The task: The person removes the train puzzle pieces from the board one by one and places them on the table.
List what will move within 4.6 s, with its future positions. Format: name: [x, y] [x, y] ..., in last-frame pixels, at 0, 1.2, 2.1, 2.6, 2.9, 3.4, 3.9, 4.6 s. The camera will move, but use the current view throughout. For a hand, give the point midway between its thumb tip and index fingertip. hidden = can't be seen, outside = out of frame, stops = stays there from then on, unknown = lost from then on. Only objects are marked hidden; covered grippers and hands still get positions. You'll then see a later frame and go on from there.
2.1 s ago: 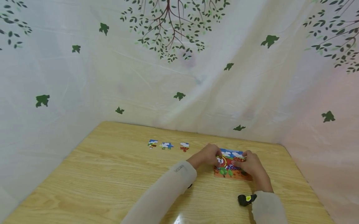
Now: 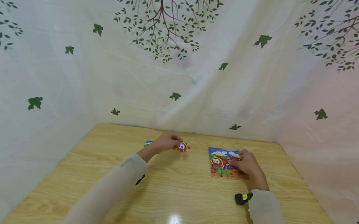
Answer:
puzzle piece with train face: [183, 147] [148, 154] [145, 158] stops
left hand: [182, 143] [148, 149] [143, 153] [154, 147] [175, 148] [201, 154] [218, 160] [224, 167]

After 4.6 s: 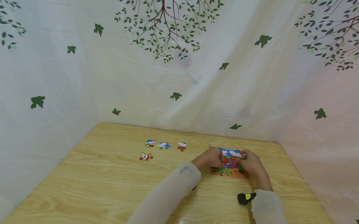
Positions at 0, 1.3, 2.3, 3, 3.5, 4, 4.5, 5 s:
red puzzle piece with purple patch: [227, 162] [227, 162] [226, 162] [216, 159] [198, 158] [176, 157] [163, 155] [162, 155]
left hand: [224, 166] [225, 166] [224, 164] [212, 158] [196, 160] [174, 159] [159, 157] [159, 157]

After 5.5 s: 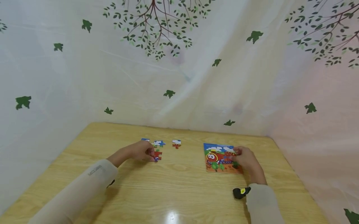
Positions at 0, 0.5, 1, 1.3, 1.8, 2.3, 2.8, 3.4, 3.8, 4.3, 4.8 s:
left hand: [153, 159] [154, 157] [172, 149] [187, 150] [207, 151] [219, 156] [225, 159] stops

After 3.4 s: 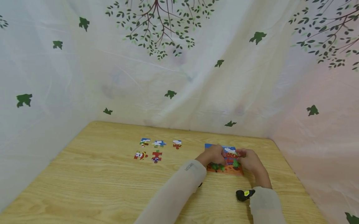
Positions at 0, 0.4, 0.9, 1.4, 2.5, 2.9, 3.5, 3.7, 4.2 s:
red puzzle piece with green edge: [230, 160] [230, 160] [230, 160] [231, 160] [231, 159] [230, 158] [218, 148] [208, 143] [188, 145]
left hand: [227, 162] [227, 162] [227, 161] [227, 161] [227, 160] [227, 159] [214, 146] [203, 143] [181, 143]

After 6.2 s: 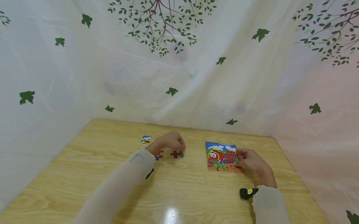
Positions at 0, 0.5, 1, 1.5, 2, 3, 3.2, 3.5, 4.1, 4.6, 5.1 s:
corner puzzle piece with green cactus: [214, 166] [214, 166] [214, 166] [214, 166] [214, 166] [214, 163] [213, 160] [205, 153] [178, 150] [155, 157] [137, 166]
left hand: [184, 150] [208, 155] [217, 164] [216, 164] [216, 163] [217, 155] [214, 151] [205, 147] [178, 143] [155, 151] [139, 161]

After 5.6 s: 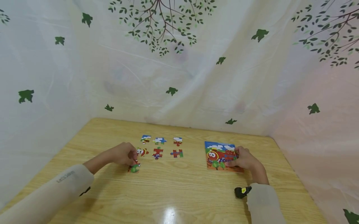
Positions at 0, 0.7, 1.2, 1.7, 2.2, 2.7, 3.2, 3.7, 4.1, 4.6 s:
left hand: [136, 163] [171, 154] [205, 156] [217, 161] [218, 165] stops

